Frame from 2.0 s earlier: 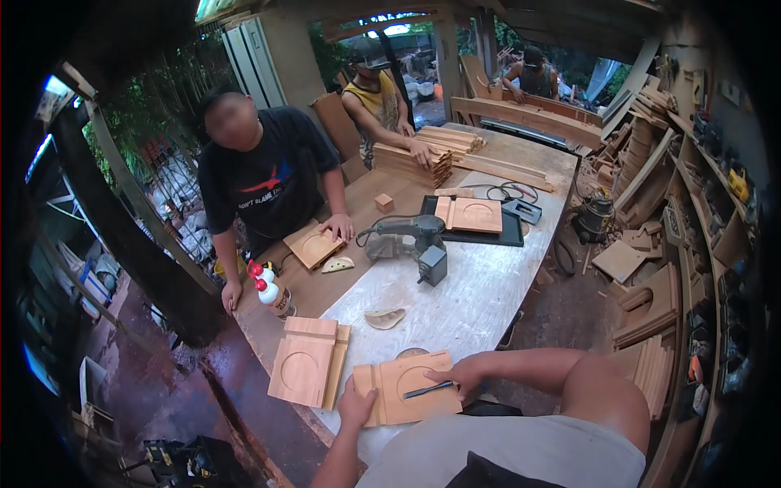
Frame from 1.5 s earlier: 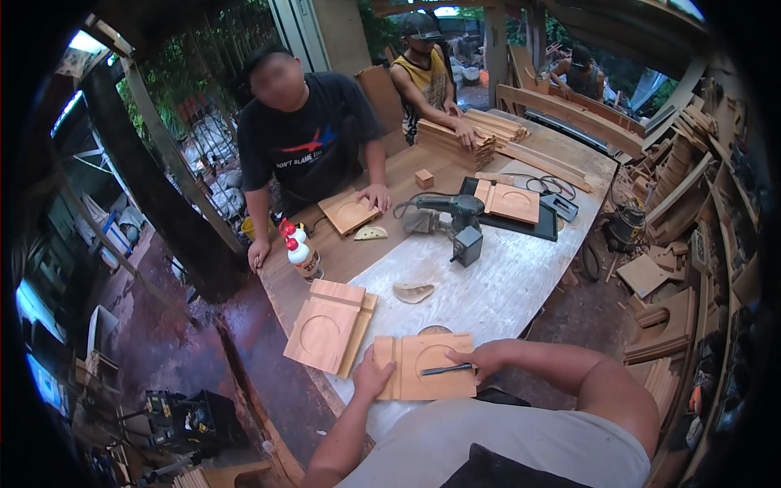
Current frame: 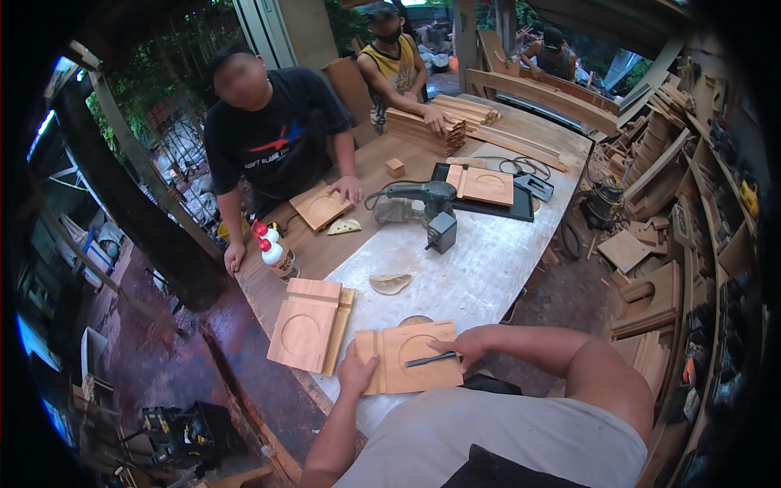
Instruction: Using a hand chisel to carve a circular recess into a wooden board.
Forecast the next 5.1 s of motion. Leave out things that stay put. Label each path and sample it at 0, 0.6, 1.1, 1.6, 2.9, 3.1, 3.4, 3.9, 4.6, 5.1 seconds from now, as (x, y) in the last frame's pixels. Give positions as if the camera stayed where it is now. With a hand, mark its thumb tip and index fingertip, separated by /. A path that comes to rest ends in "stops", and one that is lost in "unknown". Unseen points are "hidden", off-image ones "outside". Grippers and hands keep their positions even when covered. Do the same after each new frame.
wooden board with circular recess: (409, 359) (407, 359) (407, 358) (407, 359) (407, 359) (407, 359) (406, 359) (407, 359) (395, 356) (396, 343)
right hand: (465, 368)/(428, 340) (465, 368)/(428, 340) (465, 368)/(428, 340) (466, 369)/(428, 340) (466, 368)/(428, 340) (466, 368)/(428, 341) (466, 368)/(429, 340) (466, 368)/(428, 340) (478, 438)/(436, 440) outside

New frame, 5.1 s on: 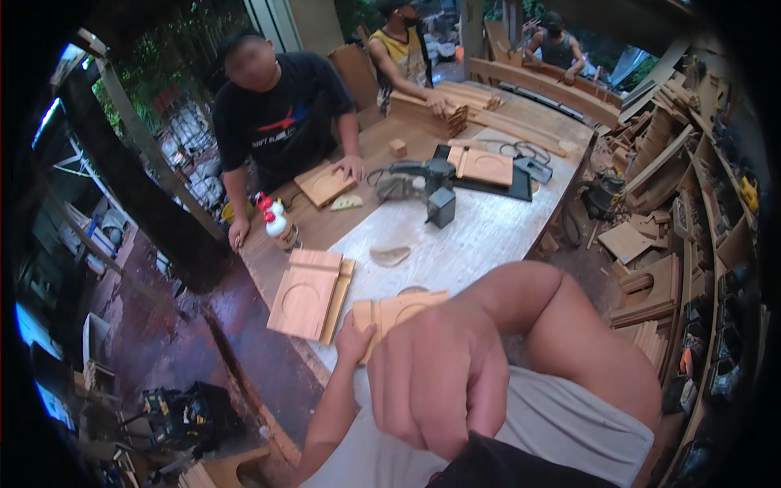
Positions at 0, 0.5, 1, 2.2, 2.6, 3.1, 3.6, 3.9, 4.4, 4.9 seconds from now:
wooden board with circular recess: (393, 317) (404, 329) stops
right hand: (500, 452)/(466, 452) (426, 329)/(411, 307) (450, 334)/(438, 319) (445, 345)/(425, 319) stops

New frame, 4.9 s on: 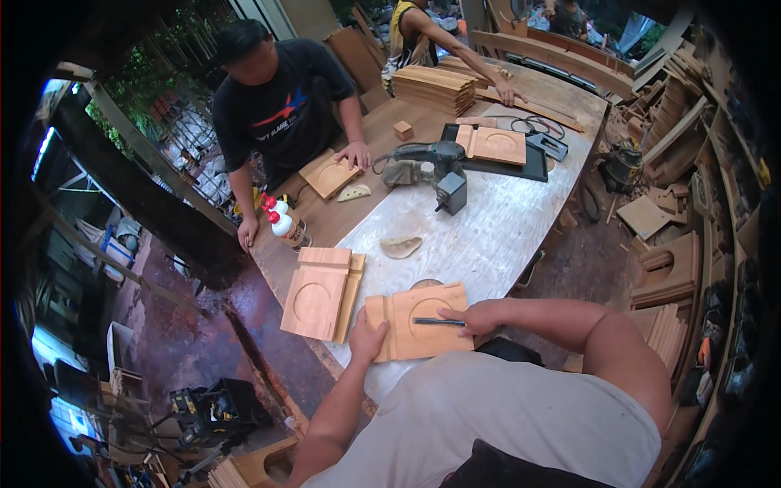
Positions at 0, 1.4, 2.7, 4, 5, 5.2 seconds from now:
steel hand chisel: (449, 322) (453, 336) (451, 328) (451, 329) (459, 334) (459, 336)
right hand: (459, 333)/(440, 307) (464, 347)/(457, 329) (470, 336)/(457, 318) (471, 336)/(456, 319) (482, 346)/(467, 327) (478, 344)/(465, 329)

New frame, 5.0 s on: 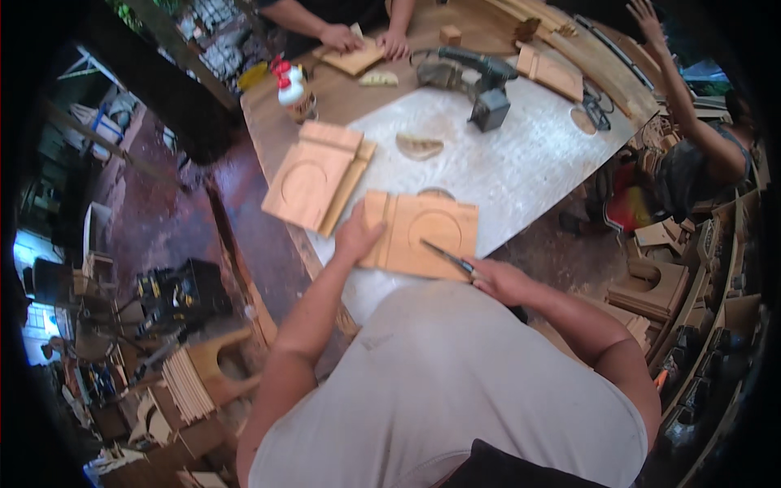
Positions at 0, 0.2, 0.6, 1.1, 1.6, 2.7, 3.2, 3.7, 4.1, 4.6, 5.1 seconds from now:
wooden board with circular recess: (417, 235) (419, 240) (420, 244) (423, 250) (421, 251) (433, 259) stops
steel hand chisel: (456, 261) (457, 264) (461, 268) (461, 264) (453, 269) stops
left hand: (384, 223)/(361, 195) (384, 228)/(359, 198) (388, 212)/(372, 197) (393, 216)/(388, 213) (395, 218)/(387, 216) (403, 228)/(396, 226) stops
right hand: (477, 282)/(467, 256) (475, 279)/(466, 258) (481, 284)/(475, 266) (484, 273)/(469, 258) (476, 281)/(462, 267) (479, 292)/(469, 276) (478, 289)/(469, 272) stops

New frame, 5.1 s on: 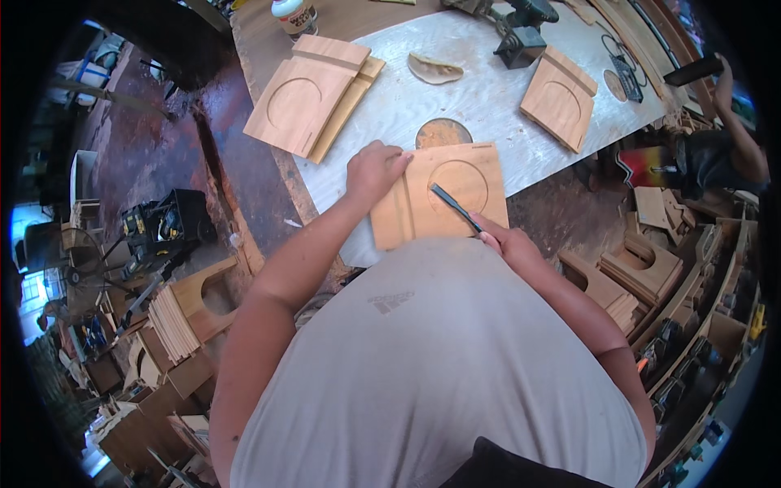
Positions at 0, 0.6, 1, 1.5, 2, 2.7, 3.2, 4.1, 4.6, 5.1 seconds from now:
wooden board with circular recess: (438, 196) (439, 193) (438, 195) (440, 198) (438, 199) (424, 178) (478, 153) (402, 181) (417, 194) (425, 196)
steel hand chisel: (464, 213) (474, 226) (466, 224) (472, 230) (468, 225) (466, 155) (578, 111) (480, 184) (457, 222) (457, 221)
left hand: (408, 155)/(399, 151) (411, 150)/(404, 146) (411, 152)/(406, 147) (413, 155)/(407, 151) (414, 157)/(405, 156) (413, 145)/(398, 138) (424, 173)/(407, 144) (393, 135)/(378, 146) (411, 149)/(391, 154) (409, 149)/(391, 163)
right hand: (485, 233)/(475, 211) (494, 243)/(483, 222) (484, 243)/(475, 221) (490, 248)/(481, 225) (486, 241)/(479, 224) (481, 175)/(474, 157) (574, 131)/(563, 119) (505, 199)/(496, 174) (484, 246)/(472, 221) (481, 241)/(469, 221)

